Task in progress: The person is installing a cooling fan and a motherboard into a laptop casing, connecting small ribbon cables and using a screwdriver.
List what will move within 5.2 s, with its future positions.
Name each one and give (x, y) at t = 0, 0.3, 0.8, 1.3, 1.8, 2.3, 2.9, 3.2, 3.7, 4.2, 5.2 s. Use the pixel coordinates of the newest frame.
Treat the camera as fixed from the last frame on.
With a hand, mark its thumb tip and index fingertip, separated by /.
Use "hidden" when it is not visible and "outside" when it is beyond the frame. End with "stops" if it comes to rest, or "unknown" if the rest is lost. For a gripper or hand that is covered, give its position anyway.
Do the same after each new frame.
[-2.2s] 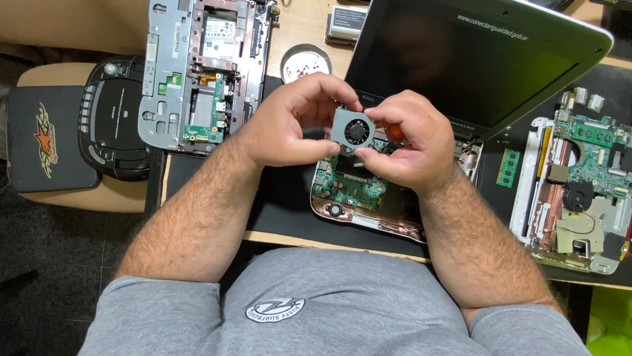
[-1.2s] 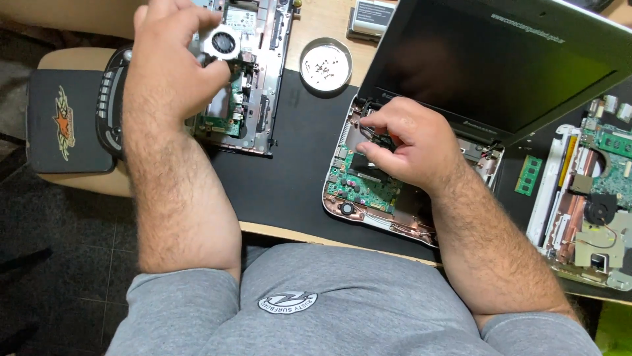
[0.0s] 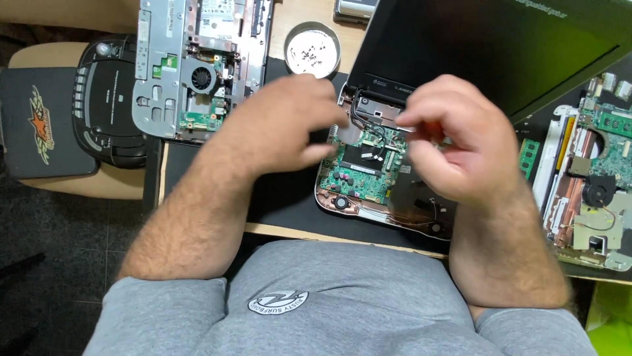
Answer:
red and orange screwdriver: (433, 130) hidden hidden hidden (441, 123) (465, 123) (433, 169) (429, 204) (410, 207) (407, 210) (396, 212)
bundle of thin laptop cables: (367, 129) (367, 129) (376, 135) (367, 122) (353, 100) (374, 105) (371, 115) (384, 131) stops
left hand: (336, 155)/(347, 133) (348, 173)/(349, 145) (361, 122)/(356, 117) (350, 116)/(348, 107) (346, 97)/(344, 96) (359, 109)/(355, 103) (362, 120)/(362, 103) (351, 136)/(355, 132) (363, 161)/(361, 155) (365, 159)/(360, 158) (370, 170)/(365, 167)
right hand: (418, 137)/(399, 123) (455, 142)/(427, 131) (405, 147)/(395, 130) (414, 141)/(411, 136) (428, 130)/(429, 124) (454, 130)/(441, 124) (420, 173)/(444, 150) (431, 217)/(455, 195) (400, 215)/(417, 203) (400, 219)/(414, 208) (402, 235)/(399, 219)

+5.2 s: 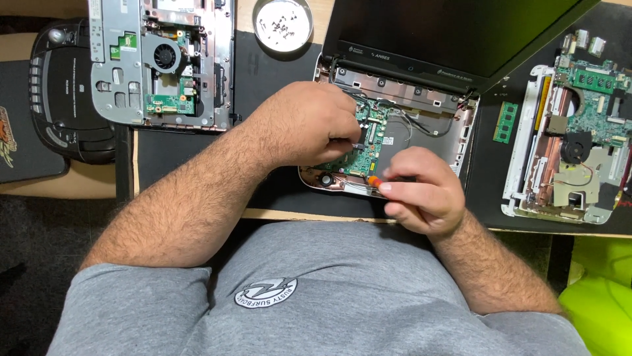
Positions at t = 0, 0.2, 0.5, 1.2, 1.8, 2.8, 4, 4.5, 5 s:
red and orange screwdriver: (376, 182) (374, 179) (371, 178) (371, 184) (370, 189) (377, 190) (386, 189) (389, 185) (392, 179)
left hand: (349, 144)/(343, 142) (351, 150)/(346, 145) (359, 168)/(355, 156) (387, 195)/(369, 170) (376, 187)/(364, 175) (337, 192)/(327, 179) (341, 195)/(332, 180) (339, 190)/(335, 172) (357, 192)/(353, 173)
right hand: (384, 205)/(379, 189) (388, 194)/(379, 183) (390, 191)/(373, 182) (378, 200)/(372, 179) (372, 209)/(368, 195) (382, 200)/(378, 189) (390, 212)/(380, 207) (395, 193)/(392, 190) (391, 203)/(387, 192)

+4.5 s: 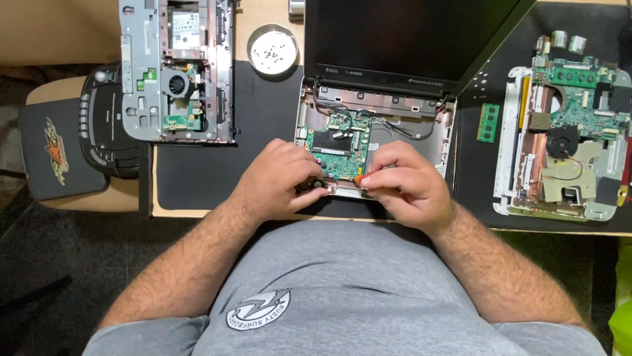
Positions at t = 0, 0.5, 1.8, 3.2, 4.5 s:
red and orange screwdriver: (360, 180) (360, 174) (366, 174) (393, 159) (399, 150)
left hand: (326, 191)/(321, 175) (338, 191)/(334, 173) (353, 191)/(346, 168) (360, 170)/(353, 170) (284, 42)/(279, 49)
right hand: (367, 187)/(364, 185) (361, 196)/(356, 186) (376, 172)/(361, 165) (395, 160)/(405, 147) (405, 150)/(408, 134)

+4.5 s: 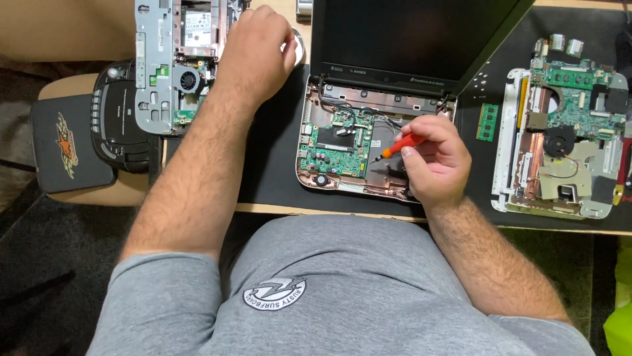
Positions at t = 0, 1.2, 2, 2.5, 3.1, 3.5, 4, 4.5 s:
red and orange screwdriver: (400, 145) (311, 165) hidden hidden hidden hidden hidden hidden
left hand: (290, 41)/(285, 47) (300, 179)/(299, 161) (304, 171)/(298, 167) (309, 171)/(304, 180) (322, 177)/(306, 165) (316, 172)/(304, 168) stops
right hand: (405, 145)/(409, 129) (307, 168)/(298, 159) (291, 176)/(289, 168) (301, 175)/(283, 175) (298, 185)/(292, 178) (298, 196)/(293, 181) (297, 195)/(288, 177) (303, 171)/(293, 174)

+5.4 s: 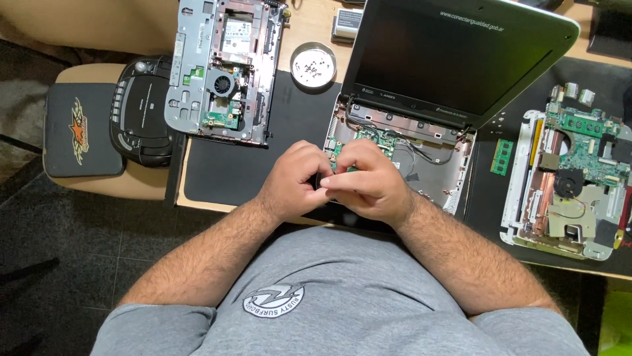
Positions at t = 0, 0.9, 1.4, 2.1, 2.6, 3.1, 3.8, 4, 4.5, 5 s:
red and orange screwdriver: (341, 170) (339, 171) (373, 168) (432, 181) (425, 179) (412, 165) (422, 170) (422, 168) (419, 166) (426, 173)
small green motherboard: (373, 140) (373, 140) (373, 140) (373, 140) (373, 140) (376, 160) (384, 178) (384, 185) (390, 217) (416, 194)
left hand: (334, 179)/(329, 180) (323, 180)/(330, 171) (327, 162)/(326, 162) (312, 76)/(313, 64) (336, 191)/(346, 150) (338, 191)/(350, 152) (345, 209)/(347, 176) (337, 213)/(339, 183) (329, 218)/(333, 192) (335, 172)/(371, 187)
right hand: (327, 188)/(325, 184) (342, 174)/(339, 163) (373, 178)/(380, 165) (437, 197)/(445, 206) (428, 193)/(433, 194) (381, 198)/(382, 187) (386, 213)/(386, 199) (385, 215)/(385, 197) (388, 213)/(389, 189) (425, 211)/(417, 198)

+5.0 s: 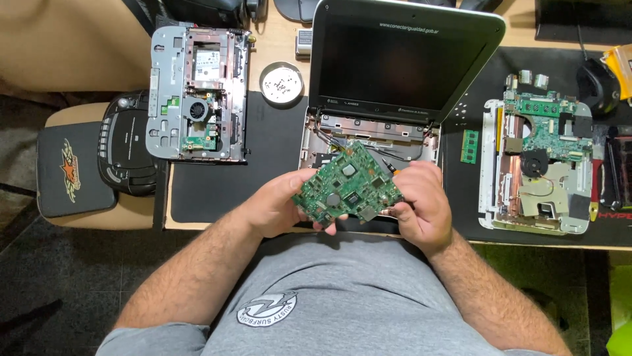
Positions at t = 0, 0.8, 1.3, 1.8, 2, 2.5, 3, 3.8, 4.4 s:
red and orange screwdriver: (393, 170) (394, 170) (394, 170) (402, 174) (402, 176) (402, 181) (402, 186) (396, 172) (397, 173)
small green motherboard: (348, 185) (346, 183) (346, 183) (358, 188) (352, 190) (353, 192) (355, 198) (268, 143) (204, 76)
left hand: (303, 178)/(341, 189) (301, 170)/(343, 183) (299, 171)/(342, 183) (327, 178)/(363, 185) (325, 181)/(352, 190) (328, 182)/(351, 195) (317, 202)/(340, 205) (252, 188)/(245, 152) (187, 115)/(184, 77)
right hand: (395, 206)/(389, 195) (393, 204)/(390, 191) (392, 206)/(389, 192) (369, 185)/(372, 153) (366, 177)/(371, 177) (367, 174)/(371, 181) (397, 203)/(380, 178) (378, 215)/(375, 197) (371, 216)/(369, 204)

